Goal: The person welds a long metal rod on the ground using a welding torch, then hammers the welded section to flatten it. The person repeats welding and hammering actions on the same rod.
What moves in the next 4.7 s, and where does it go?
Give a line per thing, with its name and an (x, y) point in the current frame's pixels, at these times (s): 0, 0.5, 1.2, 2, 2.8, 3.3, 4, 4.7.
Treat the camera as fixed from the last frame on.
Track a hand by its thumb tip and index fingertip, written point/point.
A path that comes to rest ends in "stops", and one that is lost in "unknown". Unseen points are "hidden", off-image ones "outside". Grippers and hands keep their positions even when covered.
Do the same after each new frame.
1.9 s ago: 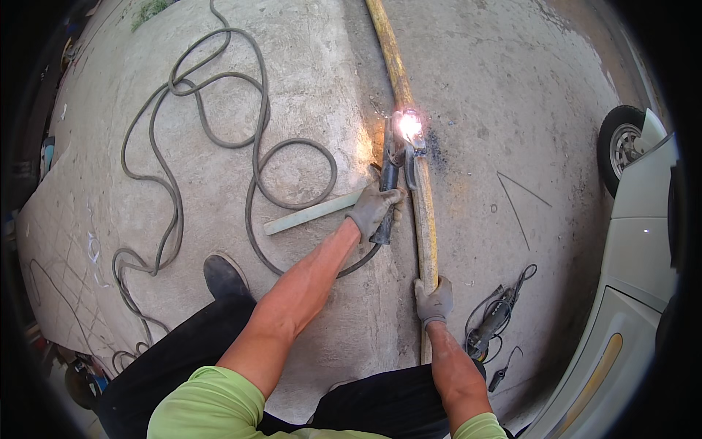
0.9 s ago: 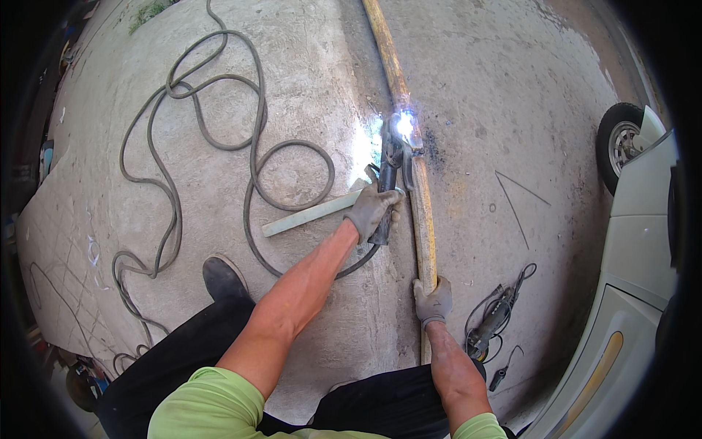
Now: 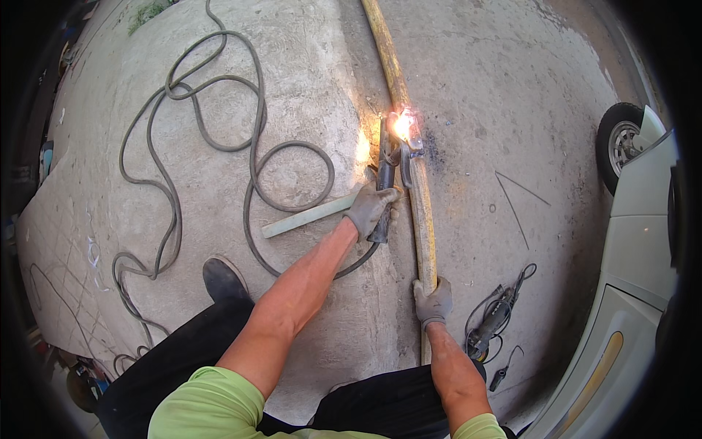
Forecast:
long yellow metal pipe: (415, 148) (414, 148) (414, 149) (414, 150) (414, 150) (414, 150) (411, 152) (400, 145)
black welding electrode holder: (385, 179) (385, 177) (384, 175) (386, 174) (385, 173) (385, 171) (379, 207) (400, 252)
left hand: (396, 192)/(396, 190) (398, 190)/(399, 193) (399, 187)/(398, 189) (400, 186)/(400, 187) (400, 184)/(397, 185) (398, 183)/(398, 185) (390, 219)/(395, 219) (406, 276)/(403, 267)

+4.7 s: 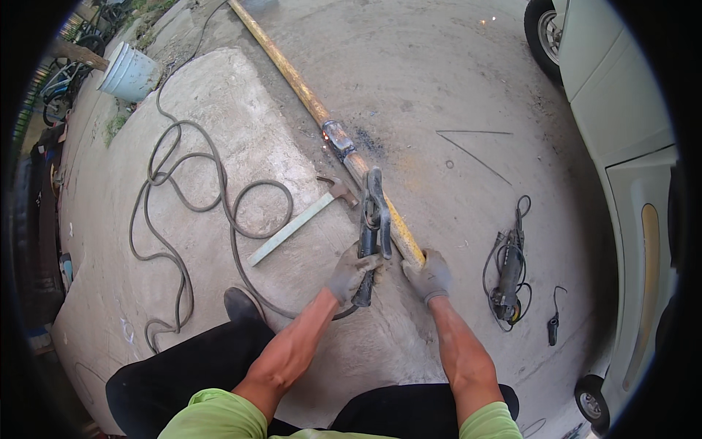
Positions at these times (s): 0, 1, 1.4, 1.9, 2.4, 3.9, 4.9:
black welding electrode holder: (370, 237) (395, 251) (357, 186) (210, 187) (248, 210) (209, 240) (246, 234)
thin welding electrode rod: (475, 158) (475, 158) (475, 158) (475, 158) (475, 158) (461, 168) (331, 223)
left hand: (383, 257)/(380, 250) (404, 259)/(412, 244) (364, 204)/(352, 191) (210, 203)/(219, 186) (245, 213)/(256, 210) (200, 248)/(214, 240) (242, 251)/(253, 237)
right hand: (406, 263)/(424, 252) (402, 238)/(399, 242) (402, 217)/(401, 220) (402, 211)/(399, 216) (414, 230)/(413, 235) (464, 173)/(467, 170) (344, 241)/(339, 234)

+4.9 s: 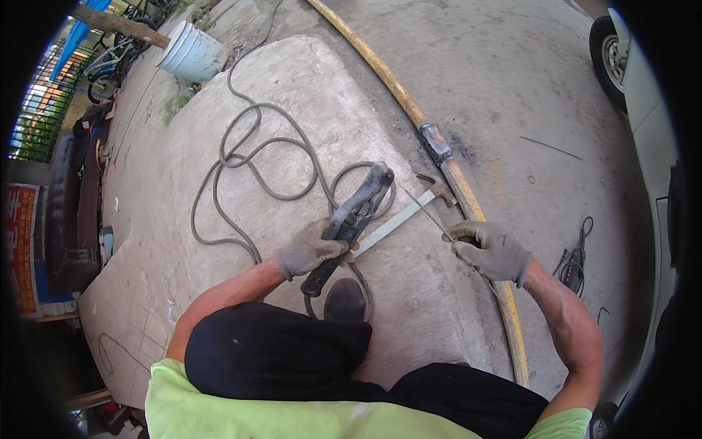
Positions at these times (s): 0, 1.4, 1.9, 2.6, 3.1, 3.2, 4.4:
black welding electrode holder: (348, 230) (349, 231) (348, 229) (271, 243) (279, 246) stops
thin welding electrode rod: (441, 228) (437, 235) (431, 226) (309, 165) (299, 178) (291, 187) (291, 187)
left hand: (343, 248)/(352, 233) (347, 253)/(348, 237) (352, 249)/(351, 237) (275, 238)/(278, 240) (266, 236)/(267, 236) (260, 234)/(262, 236) (333, 242)/(338, 236)
right hand: (458, 247)/(448, 239) (442, 237)/(435, 236) (441, 236)/(438, 233) (503, 325)/(522, 303) (498, 323)/(512, 307) (499, 322)/(513, 306) (491, 328)/(492, 318)

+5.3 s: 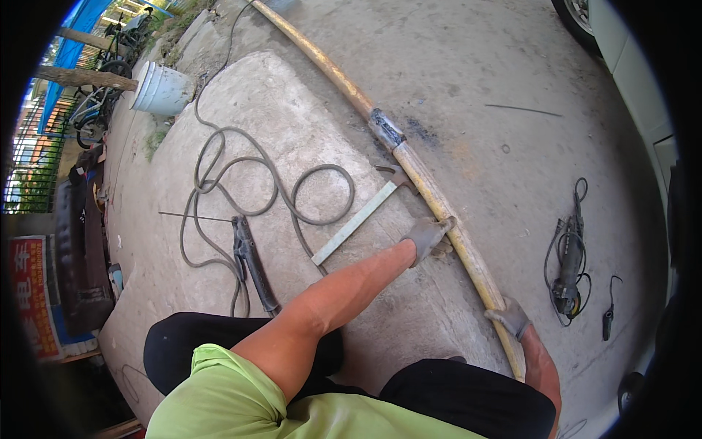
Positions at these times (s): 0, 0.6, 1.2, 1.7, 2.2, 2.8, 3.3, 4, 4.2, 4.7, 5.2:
long yellow metal pipe: (396, 142) (387, 140) (395, 142) (395, 141) (394, 143) (394, 142) (392, 139) (396, 139) (395, 139) (420, 129) (412, 132)
left hand: (455, 219)/(451, 230) (442, 233)/(431, 232) outside (310, 417)/(351, 360) (361, 435)/(424, 336) (444, 214)/(441, 222) (449, 197)/(453, 201) (456, 200)/(442, 208) (457, 196)/(442, 205) (477, 196)/(464, 198) (458, 212)/(446, 212)
right hand: (487, 314)/(491, 302) (478, 299)/(491, 287) (480, 301)/(494, 290) (481, 300)/(495, 288) (478, 302)/(493, 291) (483, 311)/(499, 297) (486, 321)/(499, 305) (482, 305)/(499, 288) (482, 300)/(498, 285) (502, 299)/(511, 280) (495, 297)/(508, 283)

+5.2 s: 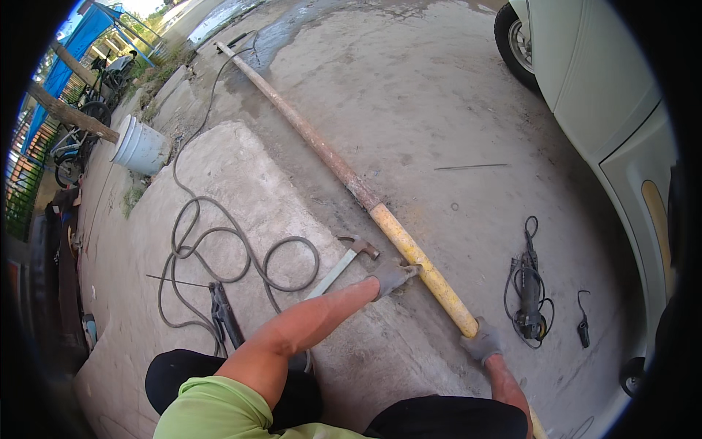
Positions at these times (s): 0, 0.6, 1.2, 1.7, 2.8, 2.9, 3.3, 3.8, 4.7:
claw hammer with pale green handle: (328, 280) (338, 281) (320, 225) (315, 208) (300, 194) (283, 171) (295, 144) (340, 103) (306, 198)
left hand: (419, 270)/(408, 271) (334, 288)/(327, 273) (286, 241)/(285, 213) (308, 226)/(297, 227) (292, 211)/(290, 211) (290, 193)/(289, 197) (300, 186)/(296, 177) (318, 157)/(321, 151) (307, 226)/(301, 223)

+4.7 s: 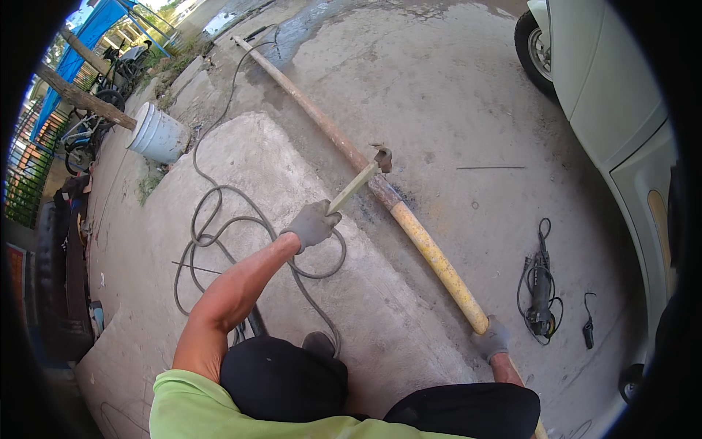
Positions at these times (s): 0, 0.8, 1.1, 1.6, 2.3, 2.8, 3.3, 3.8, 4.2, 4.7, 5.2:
long yellow metal pipe: (393, 201) (401, 204) (395, 203) (399, 201) (405, 199) (405, 199) (402, 203) (394, 205) (386, 207) (383, 205) (379, 208)
claw hammer with pale green handle: (349, 191) (359, 118) (345, 190) (327, 196) (341, 196) (352, 212) (367, 203) (376, 136) (382, 161) (371, 196) (360, 206)
left hand: (336, 219)/(329, 216) (348, 166)/(343, 162) (334, 215)/(329, 211) (336, 218)/(332, 213) (336, 224)/(333, 222) (343, 233)/(339, 231) (350, 236)/(347, 231) (359, 184)/(356, 186) (360, 183)/(357, 188) (352, 212)/(345, 216) (340, 223)/(332, 225)
right hand: (477, 327)/(485, 321) (481, 334)/(488, 326) (476, 332)/(485, 323) (481, 335)/(489, 321) (483, 332)/(491, 317) (482, 332)/(490, 317) (477, 334)/(487, 321) (475, 334)/(485, 326) (471, 337)/(481, 328) (470, 337)/(480, 325) (465, 340)/(476, 330)

